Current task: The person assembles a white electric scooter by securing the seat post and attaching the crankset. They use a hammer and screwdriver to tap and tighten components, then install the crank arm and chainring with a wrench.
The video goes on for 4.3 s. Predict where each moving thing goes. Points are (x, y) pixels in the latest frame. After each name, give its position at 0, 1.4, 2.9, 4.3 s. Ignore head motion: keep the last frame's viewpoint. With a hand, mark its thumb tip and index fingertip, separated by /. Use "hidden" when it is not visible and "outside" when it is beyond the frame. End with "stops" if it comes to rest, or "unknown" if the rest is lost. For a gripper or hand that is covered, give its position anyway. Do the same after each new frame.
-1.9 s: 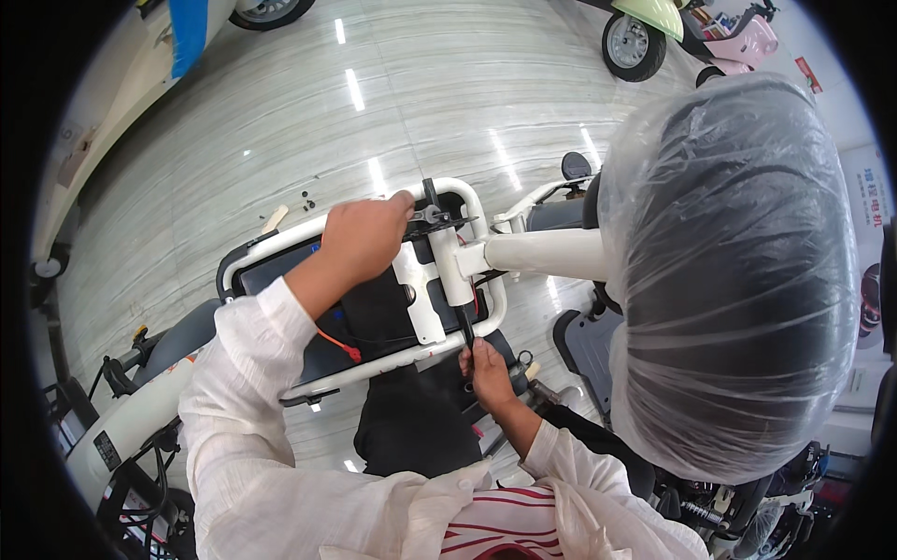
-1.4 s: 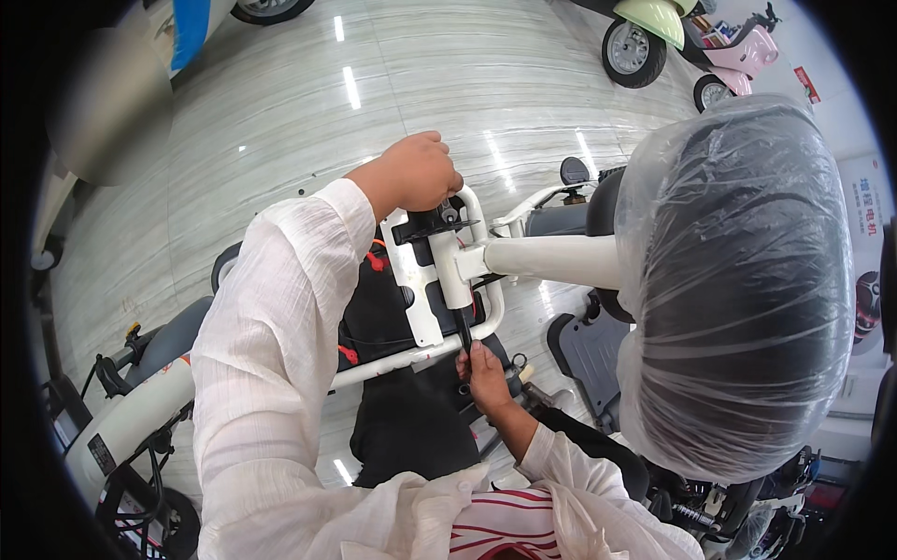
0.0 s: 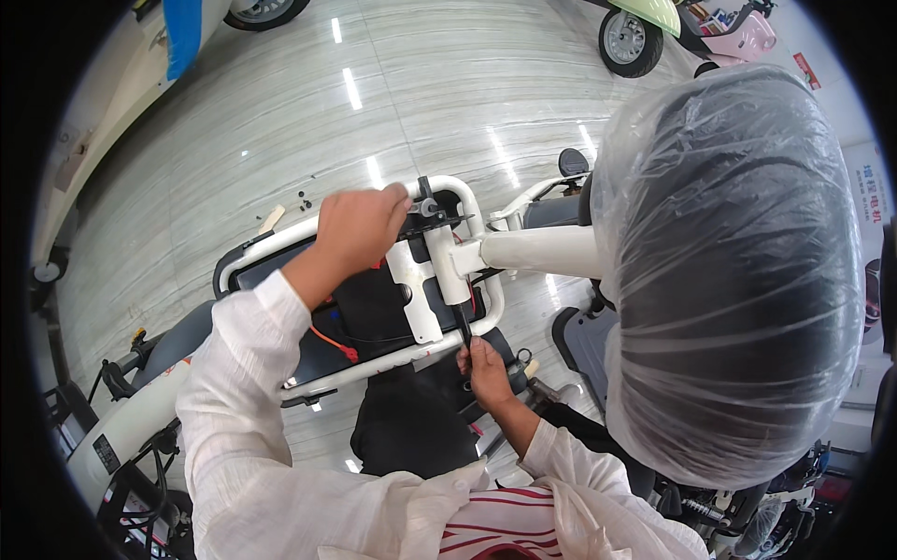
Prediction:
steel open-end wrench: (415, 209) (432, 202) (413, 204) (422, 198)
left hand: (408, 207)/(400, 208) (431, 194)/(427, 191) (410, 197)/(402, 198) (428, 187)/(420, 185)

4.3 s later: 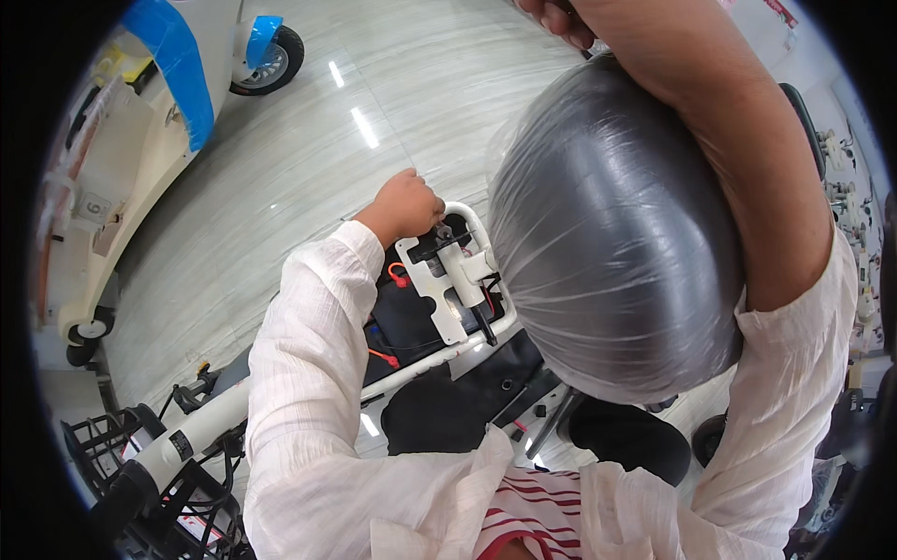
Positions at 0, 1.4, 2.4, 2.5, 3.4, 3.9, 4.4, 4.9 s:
steel open-end wrench: (437, 223) (443, 207) (436, 218) (435, 216) (427, 223) (417, 219) (444, 227) hidden
left hand: (440, 213)/(433, 213) (455, 213)/(448, 203) (425, 231)/(426, 225) (444, 228)/(446, 222) (436, 227)/(428, 225) (416, 222)/(414, 217) (450, 217)/(445, 210) (450, 222)/(449, 215)

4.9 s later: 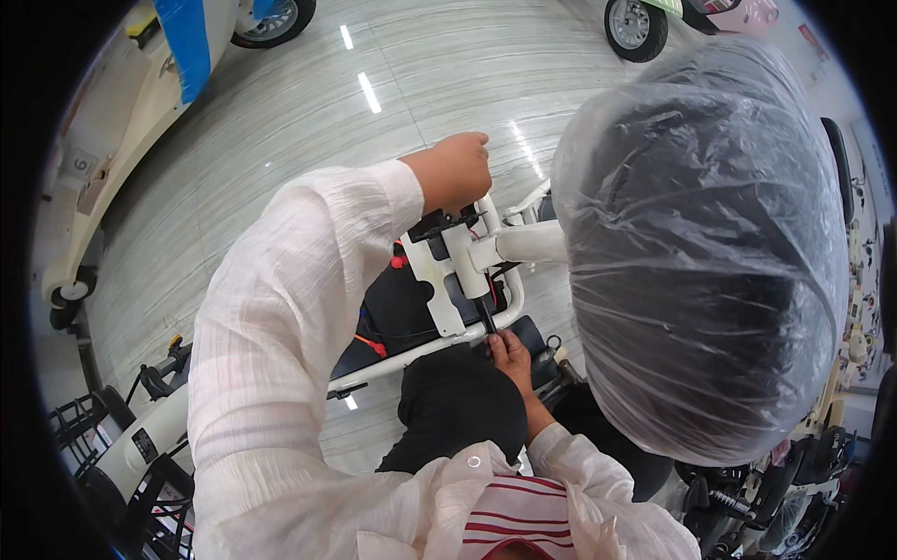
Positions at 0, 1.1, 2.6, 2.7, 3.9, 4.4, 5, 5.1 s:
steel open-end wrench: hidden hidden (431, 207) (436, 209) hidden (458, 208) (437, 211) (434, 203)
left hand: (453, 199)/(453, 191) (457, 195)/(455, 189) (469, 199)/(460, 186) (469, 199)/(461, 187) (446, 194)/(427, 191) (474, 199)/(456, 188) (429, 214)/(415, 222) (430, 199)/(417, 202)

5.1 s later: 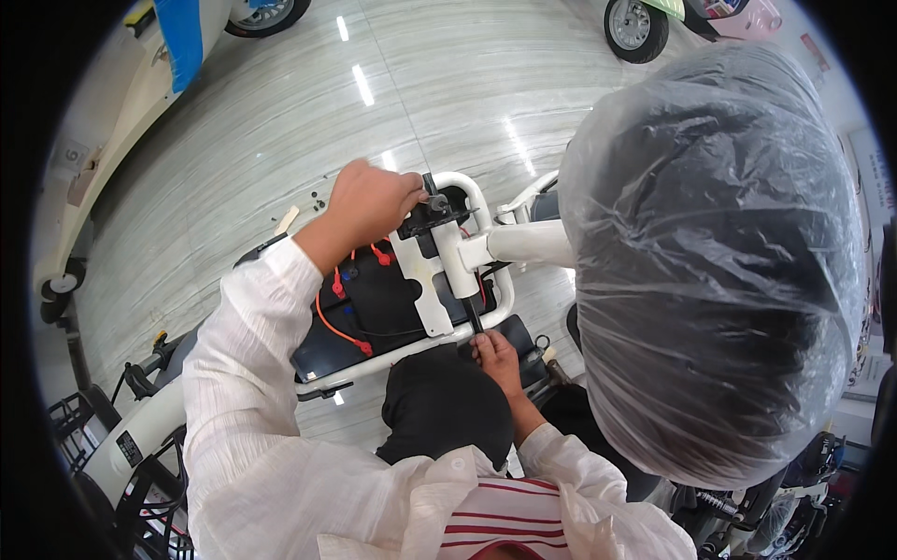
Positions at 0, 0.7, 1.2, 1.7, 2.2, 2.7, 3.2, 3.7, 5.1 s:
steel open-end wrench: (425, 200) (444, 201) (430, 208) (442, 203) (426, 210) (433, 201) (424, 210) stops
left hand: (421, 196)/(407, 198) (455, 194)/(441, 184) (425, 202)/(413, 207) (460, 187)/(448, 179) (424, 210)/(411, 212) (437, 190)/(423, 188) (422, 203)/(412, 210) (431, 217)/(444, 205) (427, 218)/(437, 200)

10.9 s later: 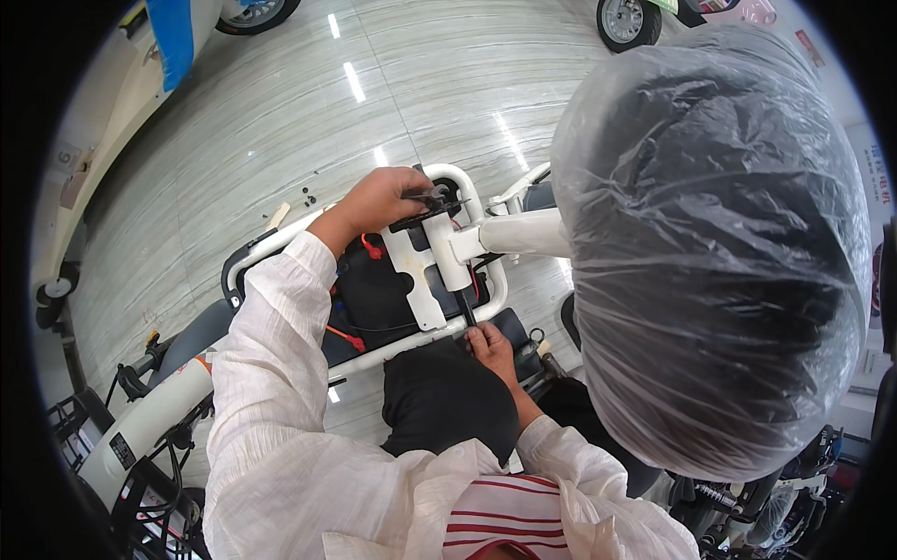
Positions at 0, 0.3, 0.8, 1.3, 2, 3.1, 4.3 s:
steel open-end wrench: (419, 195) (420, 194) (372, 196) (502, 438) (541, 390) (544, 410) (491, 348)
hammer with gray handle: (548, 371) (548, 371) (548, 371) (548, 371) (548, 371) (517, 378) (680, 440)
left hand: (421, 210)/(432, 192) (423, 210)/(433, 190) (376, 209)/(372, 189) (532, 438)/(523, 411) (554, 409)/(532, 380) (549, 424)/(533, 403) (479, 361)/(475, 358)
right hand: (470, 329)/(467, 339) (471, 329)/(467, 338) (474, 332)/(467, 332) (532, 344)/(510, 346) (535, 360)/(514, 367) (499, 388)/(499, 389) (676, 432)/(665, 440)

